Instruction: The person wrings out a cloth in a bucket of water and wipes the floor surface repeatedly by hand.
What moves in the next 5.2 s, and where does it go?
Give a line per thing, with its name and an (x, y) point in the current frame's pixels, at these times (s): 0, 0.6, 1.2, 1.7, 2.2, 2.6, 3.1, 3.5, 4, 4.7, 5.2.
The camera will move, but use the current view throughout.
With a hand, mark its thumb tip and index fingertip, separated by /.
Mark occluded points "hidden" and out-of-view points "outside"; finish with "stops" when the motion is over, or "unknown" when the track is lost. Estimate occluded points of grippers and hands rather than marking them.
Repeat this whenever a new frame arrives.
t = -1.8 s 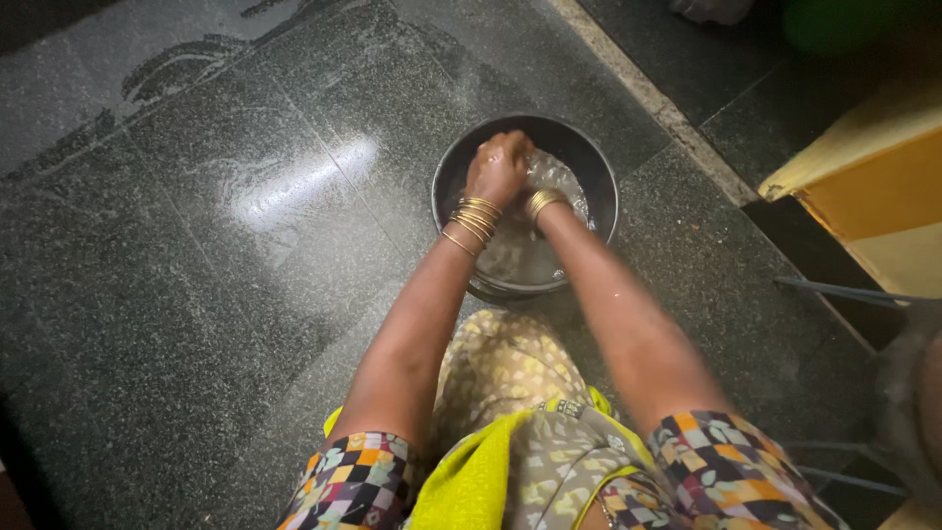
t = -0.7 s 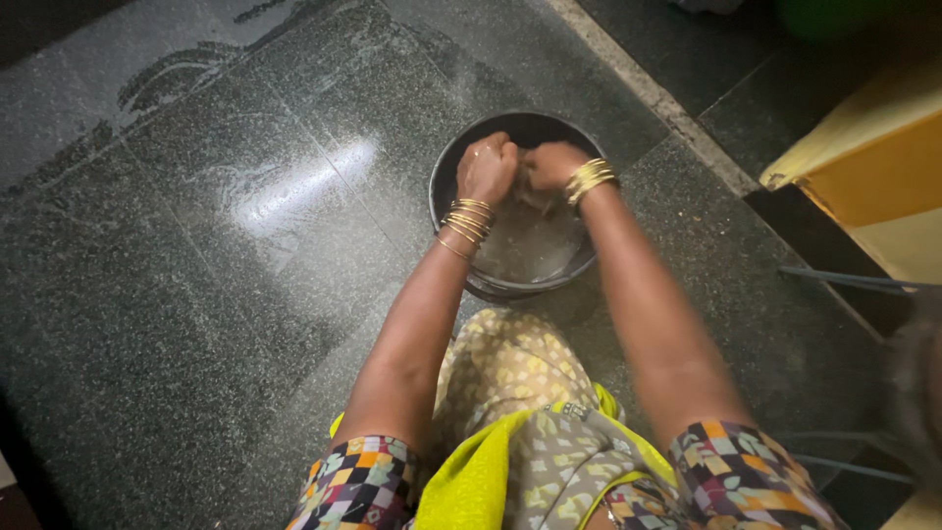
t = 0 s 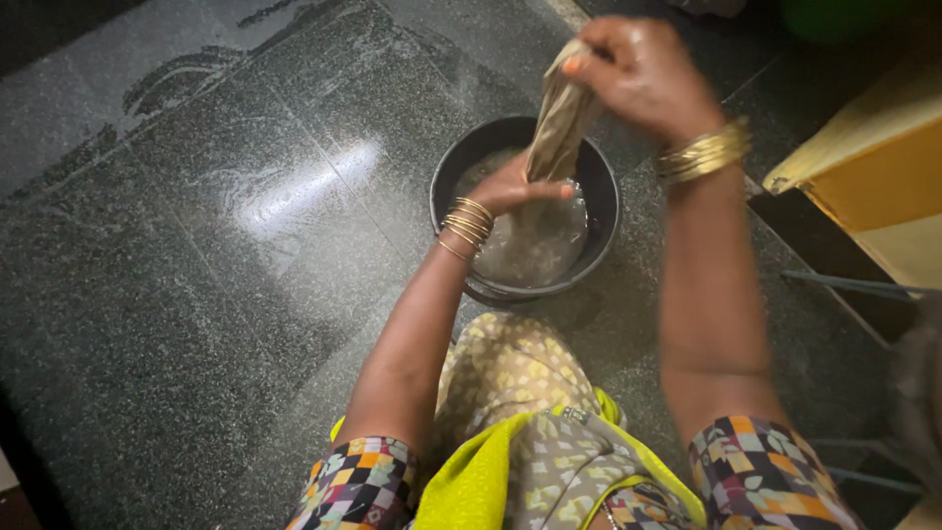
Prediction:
beige cloth: (559, 121) (550, 180) (535, 140) (517, 89) (533, 129) (535, 129) (535, 128) (533, 146) (516, 155) (531, 146) (514, 160)
left hand: (562, 189)/(561, 142) (511, 196)/(510, 190) (528, 135)/(523, 103) (484, 77)/(461, 38) (491, 124)/(507, 85) (536, 135)/(551, 141) (544, 135)/(554, 136) (552, 164)/(552, 166) (540, 178)/(519, 162) (519, 142)/(548, 142) (538, 182)/(533, 186)
right hand: (567, 73)/(569, 67) (559, 143)/(565, 135) (526, 188)/(535, 110) (538, 129)/(537, 86) (561, 98)/(536, 61) (550, 82)/(541, 77) (560, 59)/(537, 76) (505, 117)/(516, 111) (516, 123)/(523, 116) (550, 86)/(539, 82) (481, 137)/(480, 142)

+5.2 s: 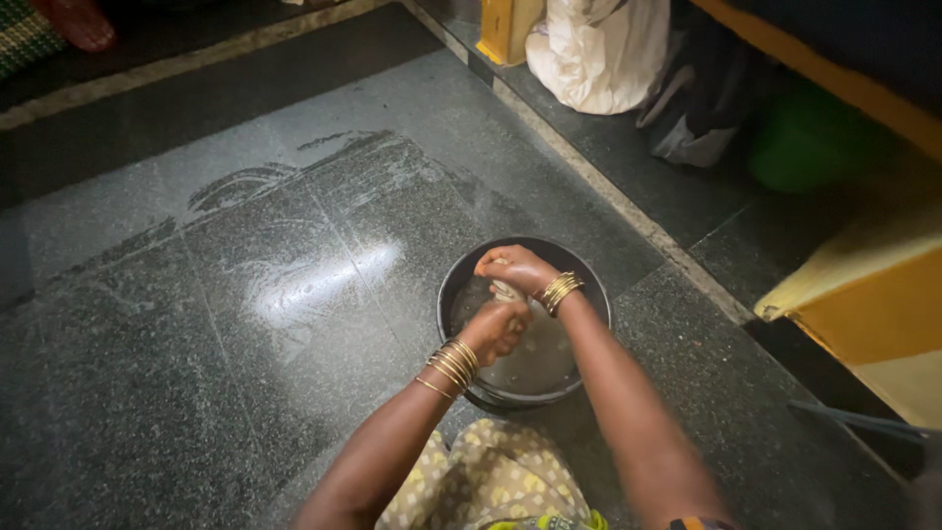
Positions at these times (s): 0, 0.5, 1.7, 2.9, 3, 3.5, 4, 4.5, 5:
beige cloth: (506, 291) (488, 296) (490, 292) (525, 278) (526, 275) (534, 265) (580, 273) (596, 241) (539, 211)
black bucket: (523, 324) (523, 324) (523, 324) (523, 324) (523, 324) (518, 296) (563, 289) (589, 291) (572, 299)
left hand: (527, 312)/(522, 315) (520, 304)/(509, 298) (522, 307)/(504, 305) (529, 300)/(516, 255) (527, 294)/(515, 256) (530, 262)/(523, 252) (572, 258)/(558, 243) (587, 226)/(578, 240) (491, 182)/(512, 167)
right hand: (479, 271)/(479, 275) (479, 262)/(486, 266) (491, 270)/(496, 269) (527, 235)/(528, 244) (527, 234)/(528, 242) (535, 229)/(531, 233) (599, 233)/(601, 235) (623, 216)/(624, 209) (572, 236)/(565, 198)

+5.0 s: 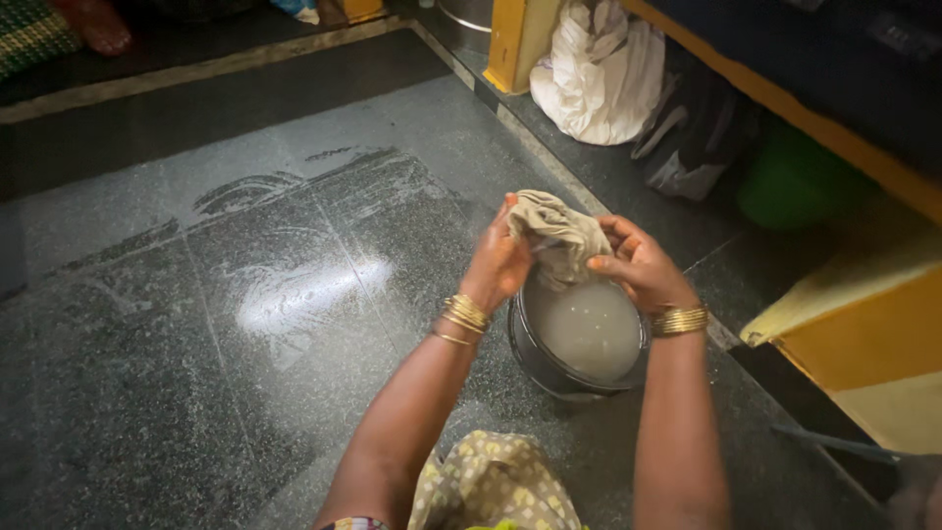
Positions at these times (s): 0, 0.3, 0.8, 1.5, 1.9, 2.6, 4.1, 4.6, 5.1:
beige cloth: (559, 236) (510, 229) (452, 262) (461, 251) (445, 287) (431, 291) (401, 295) (407, 309) (420, 256)
left hand: (513, 205)/(534, 191) (455, 190)/(475, 183) (439, 209)/(452, 201) (456, 310)/(455, 269) (447, 282)/(473, 254) (367, 339)/(367, 322) (371, 306)/(364, 294) (384, 283)/(360, 271) (407, 233)/(386, 219)
right hand: (592, 262)/(586, 224) (553, 258)/(548, 217) (489, 240)/(489, 230) (463, 209)/(454, 185) (453, 231)/(446, 180) (474, 196)/(461, 201) (436, 232)/(448, 203) (389, 276)/(414, 253) (407, 223)/(432, 202)

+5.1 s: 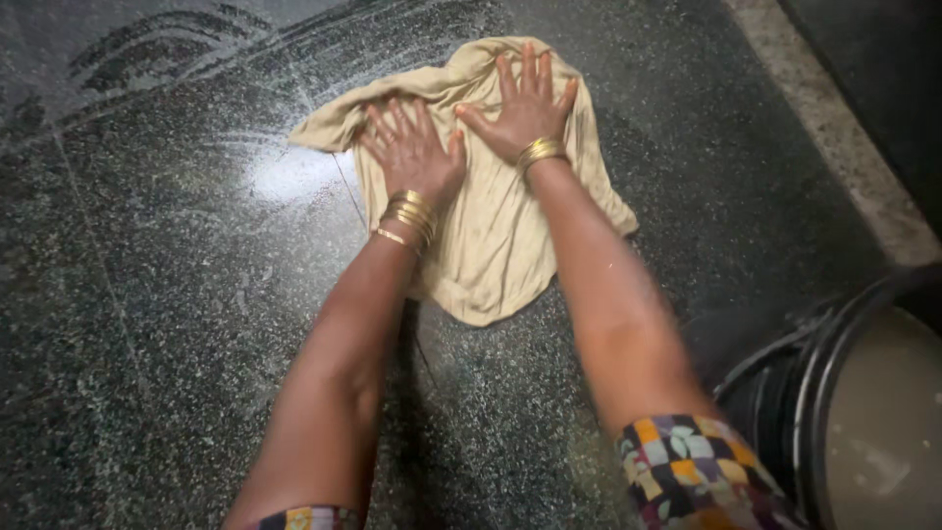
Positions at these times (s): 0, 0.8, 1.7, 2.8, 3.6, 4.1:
beige cloth: (478, 177) (528, 195) (484, 378) (410, 266) (451, 287) (446, 217)
left hand: (458, 137)/(414, 98) (524, 215)/(497, 159) (463, 444)/(442, 386) (391, 270)/(364, 225) (430, 265)/(403, 208) (424, 187)/(400, 132)
right hand: (459, 113)/(506, 57) (538, 166)/(605, 120) (462, 371)/(490, 325) (404, 235)/(422, 188) (429, 218)/(450, 164) (432, 140)/(471, 90)

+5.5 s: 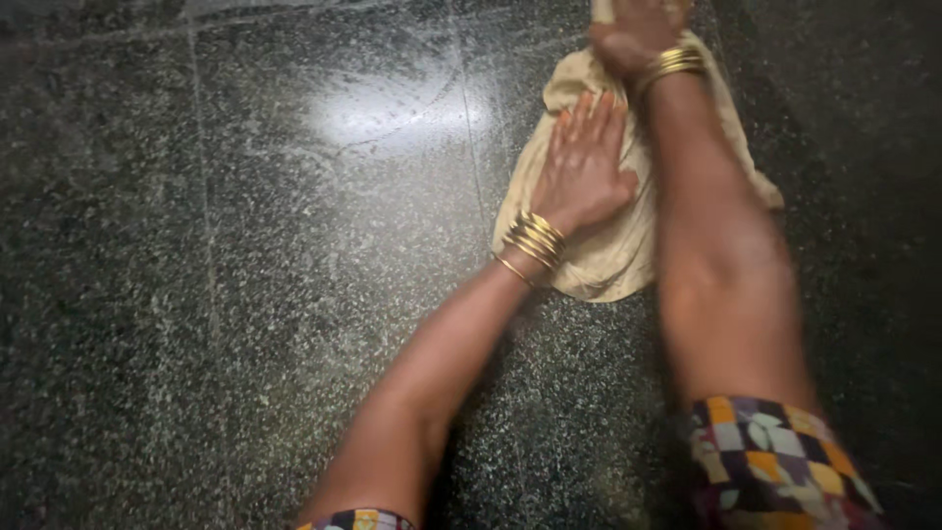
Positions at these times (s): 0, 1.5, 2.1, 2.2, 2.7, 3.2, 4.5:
beige cloth: (618, 177) (566, 337) (567, 400) (561, 407) (443, 392) (432, 228) (466, 373)
left hand: (623, 174)/(613, 102) (594, 417)/(548, 356) (563, 450)/(559, 390) (559, 455)/(537, 394) (415, 427)/(395, 369) (404, 234)/(382, 180) (455, 317)/(422, 262)
right hand: (593, 31)/outside (473, 283)/(487, 235) (572, 367)/(618, 336) (552, 387)/(594, 352) (403, 361)/(434, 310) (400, 175)/(435, 131) (429, 229)/(483, 168)

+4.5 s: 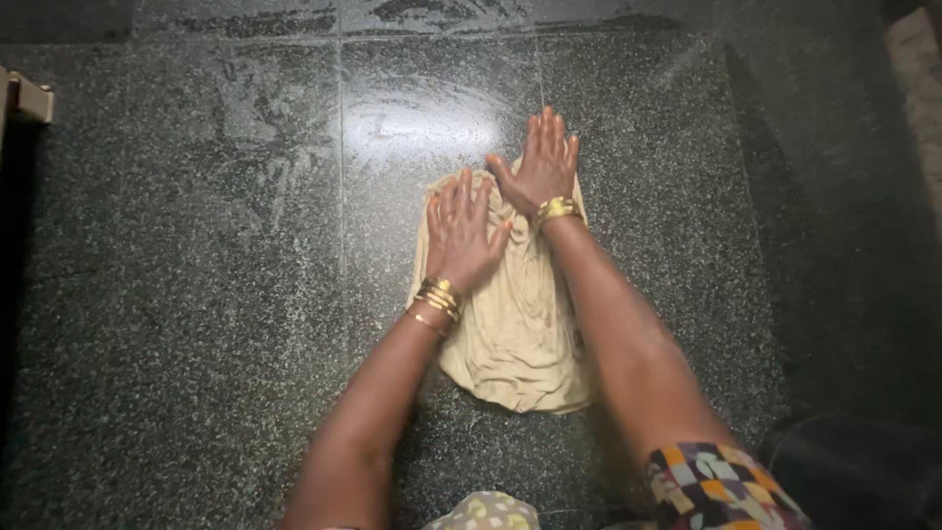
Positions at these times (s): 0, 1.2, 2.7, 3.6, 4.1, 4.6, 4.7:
beige cloth: (508, 287) (520, 278) (549, 269) (534, 280) (537, 284) (505, 316) (503, 326)
left hand: (508, 226)/(484, 179) (496, 199)/(470, 149) (522, 208)/(495, 152) (519, 218)/(491, 160) (513, 225)/(488, 171) (498, 241)/(474, 203) (495, 248)/(467, 210)
right hand: (491, 157)/(539, 113) (507, 116)/(553, 84) (554, 71)/(600, 37) unknown

